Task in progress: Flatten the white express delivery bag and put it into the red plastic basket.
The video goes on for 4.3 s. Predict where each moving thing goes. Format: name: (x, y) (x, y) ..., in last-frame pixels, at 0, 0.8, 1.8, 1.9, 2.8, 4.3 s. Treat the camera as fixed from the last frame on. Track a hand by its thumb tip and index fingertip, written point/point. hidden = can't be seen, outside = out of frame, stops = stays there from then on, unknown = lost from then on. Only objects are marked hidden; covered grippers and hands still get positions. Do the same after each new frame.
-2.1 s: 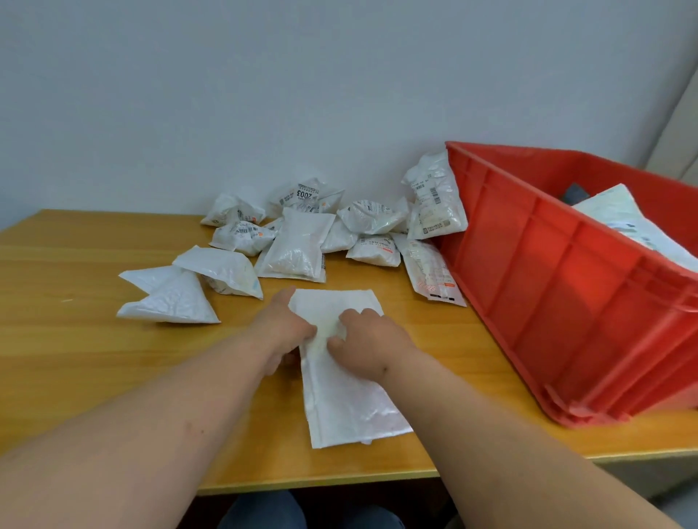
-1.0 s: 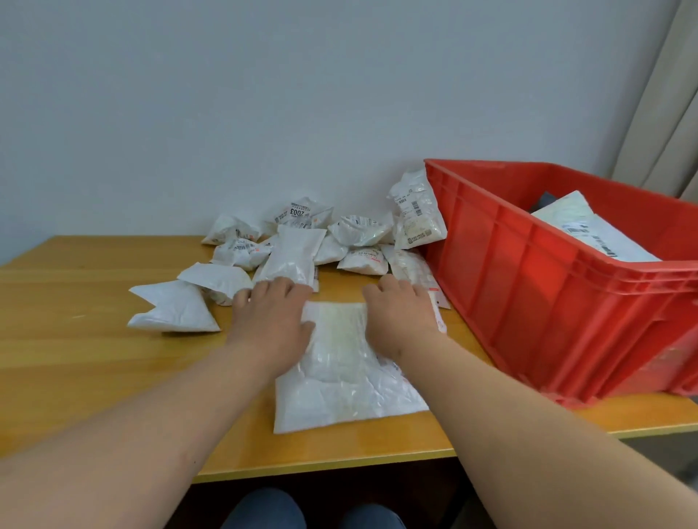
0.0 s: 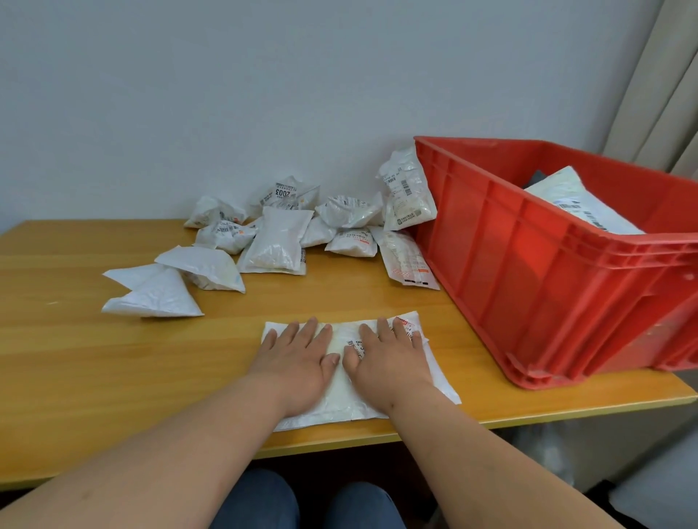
large white delivery bag with red-marked label: (349, 373) (351, 370) (319, 345) (321, 349) (316, 366) (327, 389)
white delivery bag with yellow-marked label: (408, 190) (408, 190) (408, 190) (408, 190) (408, 190) (391, 183)
left hand: (333, 350)/(329, 321) (335, 351)/(329, 320) (328, 370)/(311, 315) (324, 372)/(312, 317) (326, 352)/(297, 313) (337, 223)/(333, 226)
right hand: (351, 345)/(364, 321) (349, 344)/(362, 319) (333, 347)/(338, 326) (333, 351)/(340, 330) (326, 339)/(335, 320) (416, 206)/(415, 201)

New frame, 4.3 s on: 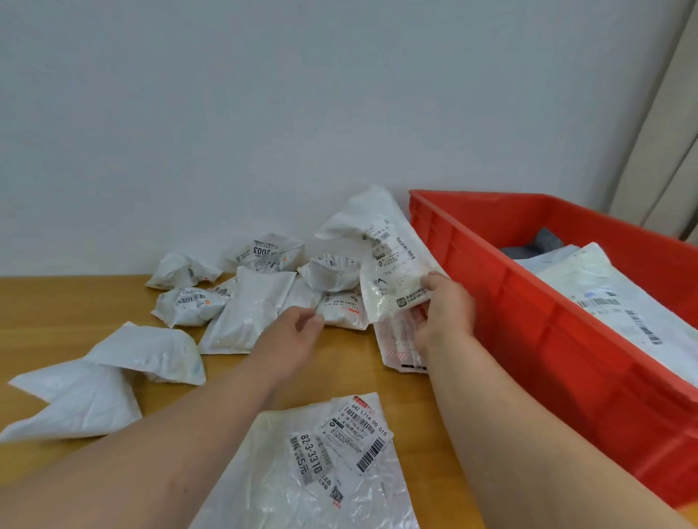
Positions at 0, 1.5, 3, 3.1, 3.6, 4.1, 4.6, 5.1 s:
large white delivery bag with red-marked label: (311, 469) (311, 469) (311, 432) (306, 435) (309, 431) (308, 427) stops
white delivery bag with yellow-marked label: (387, 256) (285, 474) (292, 478) (293, 479) (294, 477) (294, 476) (296, 477) (282, 479)
left hand: (321, 309)/(317, 307) (275, 459)/(274, 414) (293, 492)/(277, 425) (293, 491)/(286, 421) (313, 520)/(294, 431) (318, 523)/(297, 428) outside/(305, 435) (275, 511)/(258, 427)
right hand: (417, 284)/(416, 277) (300, 440)/(312, 443) (302, 472)/(315, 452) (309, 464)/(324, 433) (314, 468)/(333, 422) (312, 462)/(331, 430) (310, 480)/(317, 434) (283, 495)/(296, 431)

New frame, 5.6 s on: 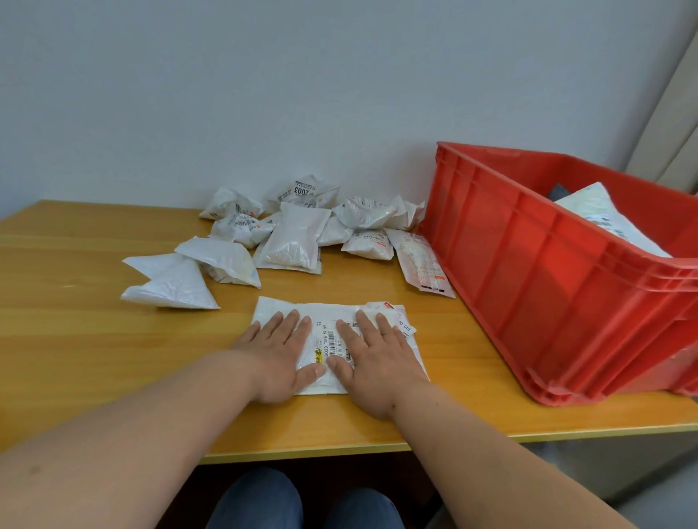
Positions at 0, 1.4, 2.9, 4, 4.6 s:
large white delivery bag with red-marked label: (333, 349) hidden (600, 209) hidden hidden
white delivery bag with yellow-marked label: (330, 345) (343, 351) (592, 120) (694, 223) (654, 217)
left hand: (322, 365)/(308, 315) (320, 385)/(331, 315) (587, 169)/(598, 158) (636, 247)/(610, 246) (598, 247)/(608, 230)
right hand: (331, 354)/(340, 316) (356, 327)/(376, 302) (695, 143)/(663, 117) (682, 270)/(684, 267) (638, 234)/(634, 225)

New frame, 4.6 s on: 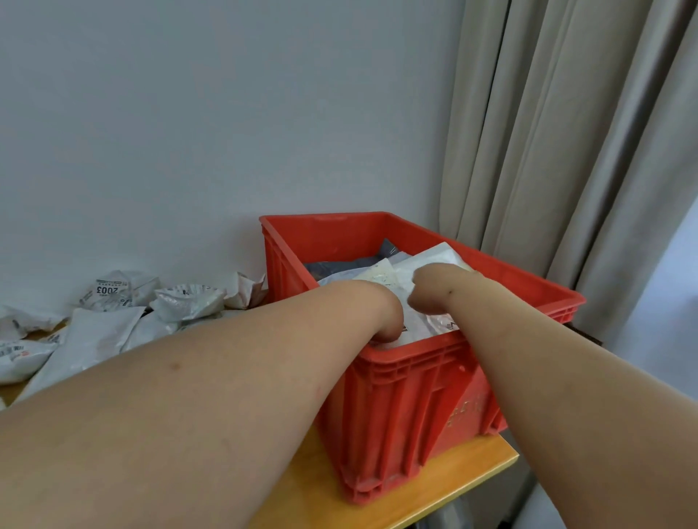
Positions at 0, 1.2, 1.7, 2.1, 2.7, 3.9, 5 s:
white delivery bag with blue-marked 2009 label: (87, 345) (98, 348) (145, 354) (170, 364) (148, 410) (92, 501) (109, 501)
left hand: (375, 323)/(390, 298) (59, 397)/(57, 365) (52, 412)/(73, 378) (53, 421)/(73, 380) (100, 387)/(84, 359) (44, 502)/(59, 487) (60, 526)/(81, 482)
right hand: (414, 298)/(418, 285) (74, 390)/(92, 387) (164, 354)/(174, 334) (186, 357)/(189, 329) (118, 428)/(143, 374) (60, 523)/(88, 526) outside/(107, 495)

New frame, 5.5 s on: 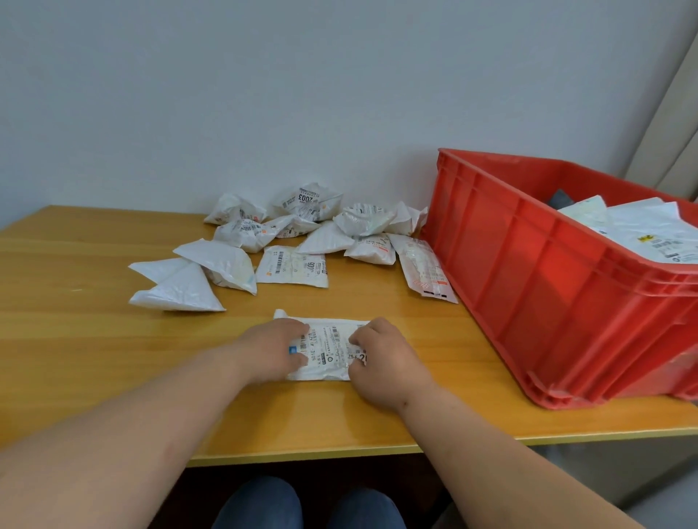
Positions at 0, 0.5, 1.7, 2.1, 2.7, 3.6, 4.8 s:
white delivery bag with blue-marked 2009 label: (324, 347) (323, 348) (319, 355) (320, 354) (321, 355) (318, 356) (369, 297)
left hand: (308, 354)/(310, 321) (304, 358)/(309, 322) (327, 388)/(312, 317) (328, 394)/(317, 315) (327, 400)/(322, 339) (330, 380)/(321, 339) (229, 292)/(234, 283)
right hand: (355, 357)/(349, 335) (357, 365)/(352, 365) (327, 349)/(328, 317) (326, 352)/(328, 319) (334, 364)/(332, 334) (325, 363)/(330, 347) (321, 302)/(307, 282)

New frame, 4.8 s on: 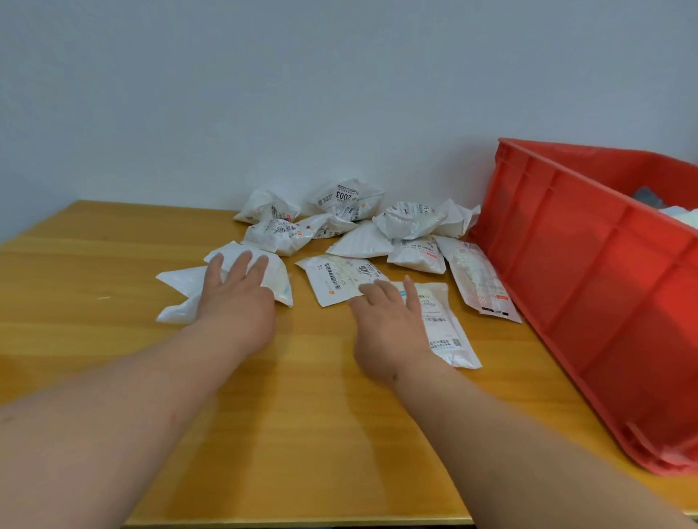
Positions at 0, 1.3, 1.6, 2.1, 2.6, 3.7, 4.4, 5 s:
small white delivery bag with 3616 label: (257, 270) (318, 364) (331, 389) (330, 393) (330, 394) (336, 404) (333, 395) (329, 390)
left hand: (264, 307)/(269, 294) (285, 361)/(286, 334) (294, 386)/(289, 354) (338, 404)/(319, 343) (342, 431)/(326, 348) (335, 436)/(332, 370) (350, 411)/(336, 346) (339, 437)/(344, 342)
right hand: (368, 322)/(350, 297) (392, 337)/(380, 342) (399, 332)/(394, 314) (338, 383)/(349, 339) (337, 387)/(347, 343) (364, 420)/(352, 398) (346, 391)/(342, 356) (343, 371)/(340, 358)

